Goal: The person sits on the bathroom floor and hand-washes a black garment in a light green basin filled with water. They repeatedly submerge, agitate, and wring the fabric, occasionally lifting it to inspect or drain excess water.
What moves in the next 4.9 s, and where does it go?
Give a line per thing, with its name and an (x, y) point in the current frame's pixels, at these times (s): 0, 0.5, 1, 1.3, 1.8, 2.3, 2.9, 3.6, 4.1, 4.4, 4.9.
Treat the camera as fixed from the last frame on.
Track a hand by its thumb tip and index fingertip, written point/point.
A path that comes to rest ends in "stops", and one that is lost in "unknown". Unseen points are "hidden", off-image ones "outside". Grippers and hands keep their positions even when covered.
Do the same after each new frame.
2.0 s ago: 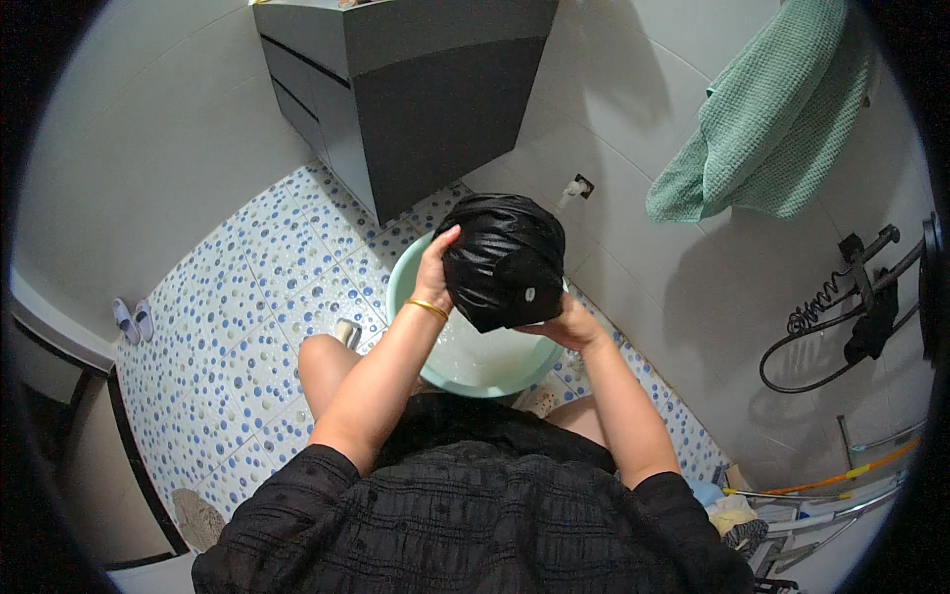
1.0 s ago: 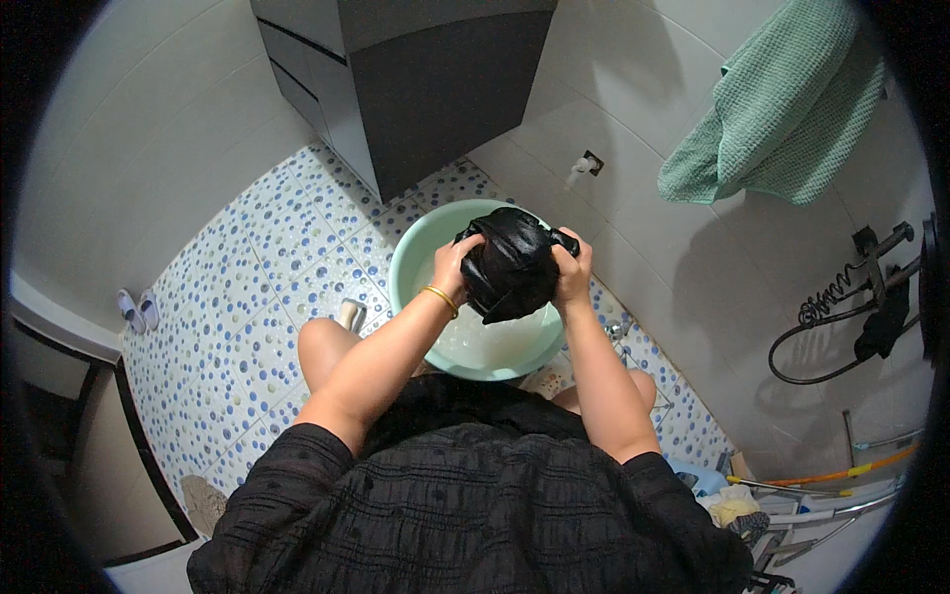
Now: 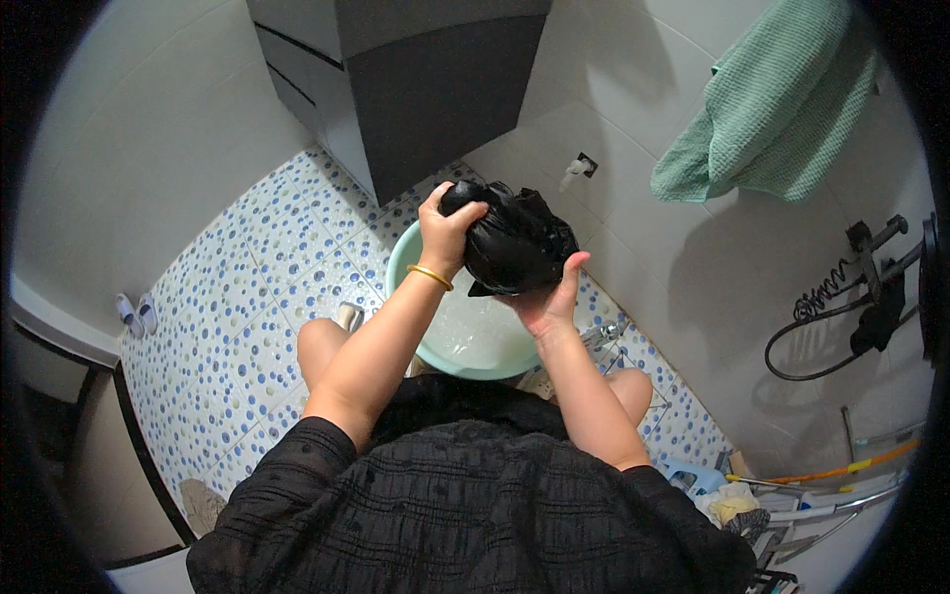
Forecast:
shiny black garment: (515, 239) (512, 262) (511, 259) (526, 242) (523, 223) (525, 233) (518, 235) (505, 277) (665, 317) (706, 447) (661, 537)
left hand: (482, 206)/(473, 200) (485, 234)/(485, 236) (489, 228)/(491, 230) (496, 214)/(492, 189) (491, 205)/(483, 202) (506, 207)/(476, 216) (493, 196)/(474, 198) (480, 245)/(472, 248) (641, 291)/(658, 248) (700, 409)/(729, 384) (699, 458)/(706, 435)
right hand: (593, 253)/(535, 226) (537, 260)/(537, 234) (521, 265)/(522, 234) (546, 258)/(538, 225) (591, 219)/(538, 196) (556, 225)/(546, 218) (541, 232)/(542, 222) (531, 276)/(510, 273) (674, 372)/(672, 335) (687, 502)/(697, 458) (642, 580)/(656, 564)

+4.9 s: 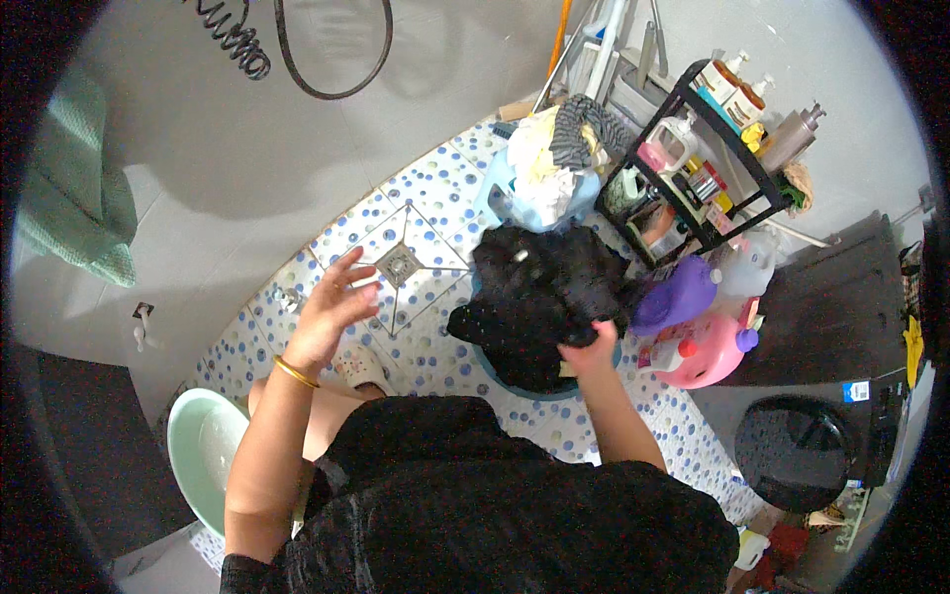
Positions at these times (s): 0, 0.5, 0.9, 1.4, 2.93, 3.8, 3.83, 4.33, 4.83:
shiny black garment: (537, 282) (472, 289) (390, 308) (381, 320) outside (187, 556) (189, 558) (173, 542) (483, 314)
black polka-dot garment: (505, 339) (505, 339) (527, 313) (571, 327) (122, 562) (243, 463) (246, 459) (243, 468) (243, 468)
left hand: (371, 291)/(362, 251) (454, 327)/(435, 283) (381, 296)/(412, 286) (366, 307)/(397, 292) (175, 571)/(145, 571) (182, 541)/(153, 532) (181, 539)/(152, 531) (172, 544)/(153, 531) (285, 431)/(268, 355)
right hand: (595, 318)/(580, 288) (495, 353)/(514, 314) (509, 329)/(542, 298) (623, 309)/(627, 300) unknown

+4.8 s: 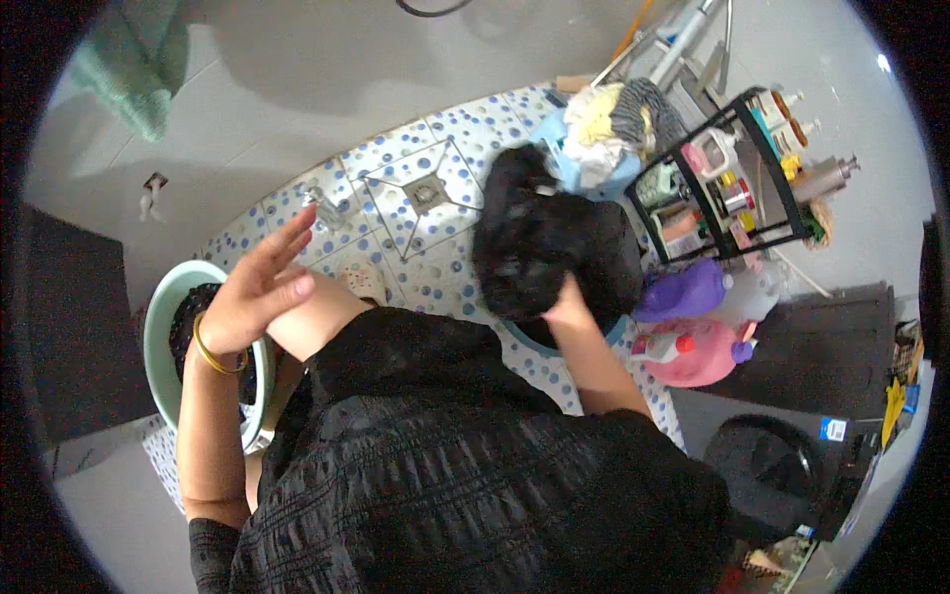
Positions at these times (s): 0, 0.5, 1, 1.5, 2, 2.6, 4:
shiny black garment: (522, 241) (550, 314) (556, 317) (556, 317) (556, 317) (556, 317) hidden
black polka-dot garment: (196, 324) (196, 324) (196, 324) (196, 324) (196, 324) (196, 324) (238, 334)
bunch of gray and striped clothes: (612, 252) (612, 252) (580, 226) (602, 250) (718, 271) (740, 302) hidden
left hand: (310, 285)/(308, 210) (325, 185)/(327, 164) (205, 239)/(207, 224) (171, 241)/(180, 223) (166, 251)/(178, 229) (153, 268)/(164, 246) (249, 370)/(226, 339)
right hand: (548, 237)/(516, 227) (551, 317)/(581, 316) (517, 278)/(517, 265) (632, 288)/(649, 274) (759, 273)/(778, 268) (762, 275)/(783, 271) (233, 331)/(210, 306)

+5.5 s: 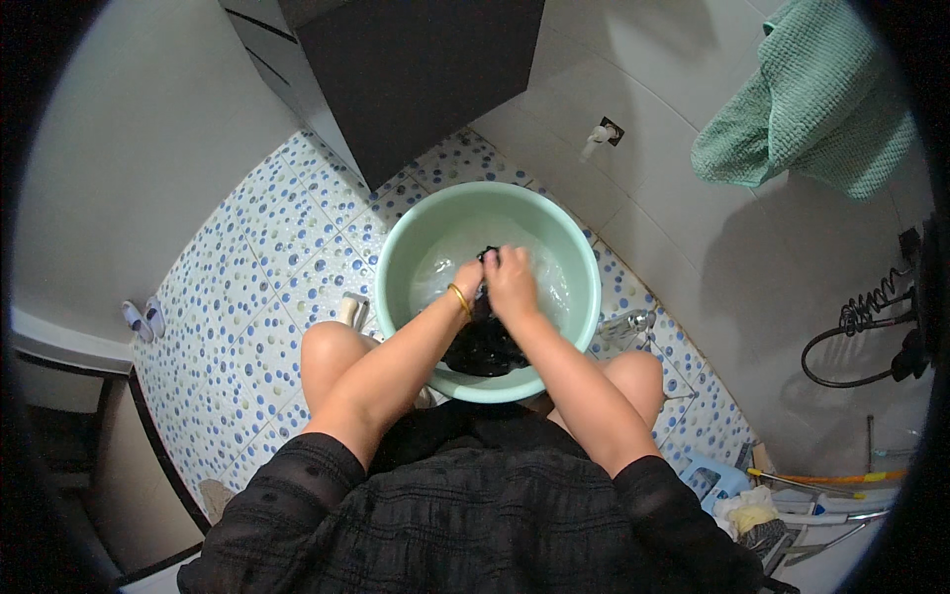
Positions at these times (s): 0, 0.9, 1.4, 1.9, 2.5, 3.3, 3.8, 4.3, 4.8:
black polka-dot garment: (484, 324) (459, 303) (503, 276) (481, 309) (496, 302) (483, 305) (497, 300) (515, 311) (475, 314)
left hand: (485, 256)/(493, 268) (444, 213)/(446, 204) (438, 225)/(441, 173) (455, 335)/(469, 271) (479, 287)/(470, 258) (460, 240)/(462, 233) (469, 291)/(462, 266) (469, 249)/(466, 253) (505, 219)/(500, 220)
right hand: (489, 254)/(499, 258) (520, 316)/(530, 261) (607, 202)/(595, 175) (500, 329)/(504, 271) (555, 266)/(548, 257) (553, 267)/(562, 257) (548, 215)/(538, 214) (593, 247)/(595, 246) (502, 292)/(510, 266)

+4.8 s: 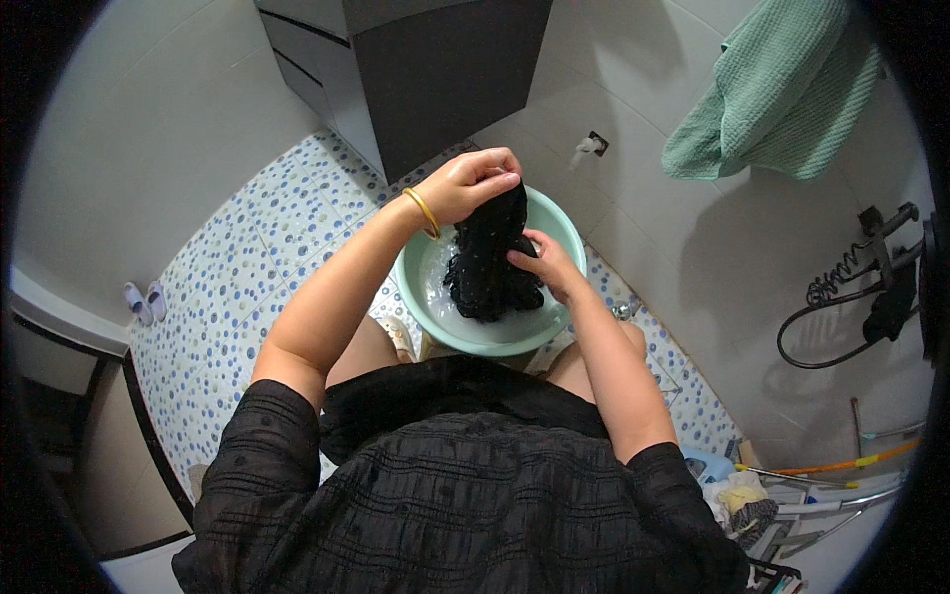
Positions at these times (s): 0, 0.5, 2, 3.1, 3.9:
black polka-dot garment: (490, 260) (509, 243) (514, 254) (493, 291) (489, 299)
left hand: (518, 181)/(513, 185) (427, 253)/(427, 232) (471, 162)/(480, 167) (490, 248)/(490, 260) (476, 234)/(482, 240)
right hand: (508, 255)/(514, 240) (617, 208)/(631, 210) (606, 187)/(605, 171) (491, 227)/(498, 238) (484, 252)/(490, 243)

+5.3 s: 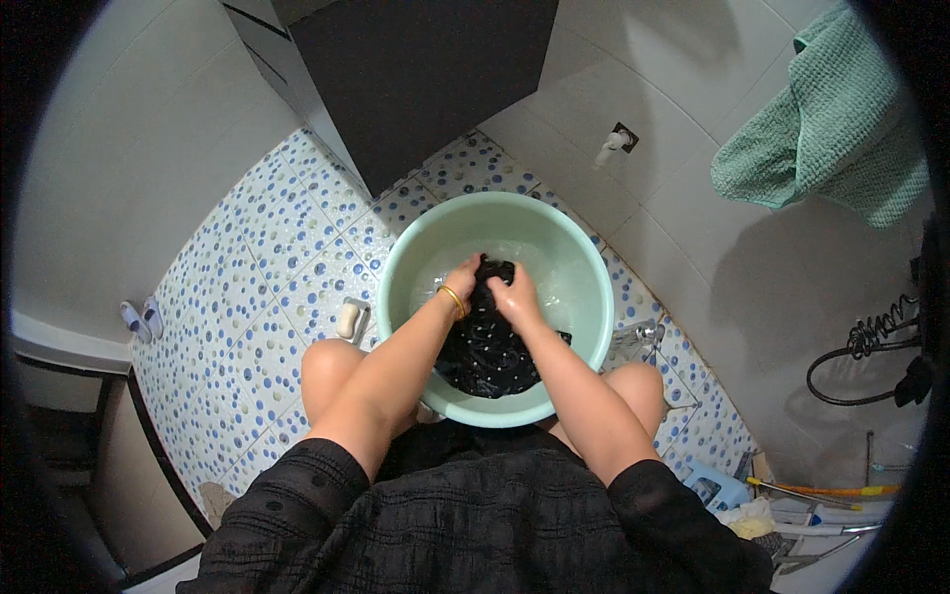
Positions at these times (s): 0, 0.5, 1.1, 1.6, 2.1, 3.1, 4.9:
black polka-dot garment: (490, 339) (492, 349) (498, 322) (497, 331) (493, 306) (494, 341) (494, 312)
left hand: (477, 253)/(492, 258) (493, 253)/(503, 259) (473, 237)/(494, 242) (515, 259)/(516, 285) (483, 352)/(485, 290) (499, 253)/(518, 257) (488, 267)/(466, 243)
right hand: (488, 278)/(500, 269) (492, 261)/(507, 267) (534, 250)/(538, 258) (517, 256)/(521, 263) (496, 349)/(507, 289) (493, 276)/(507, 282) (493, 328)/(515, 264)

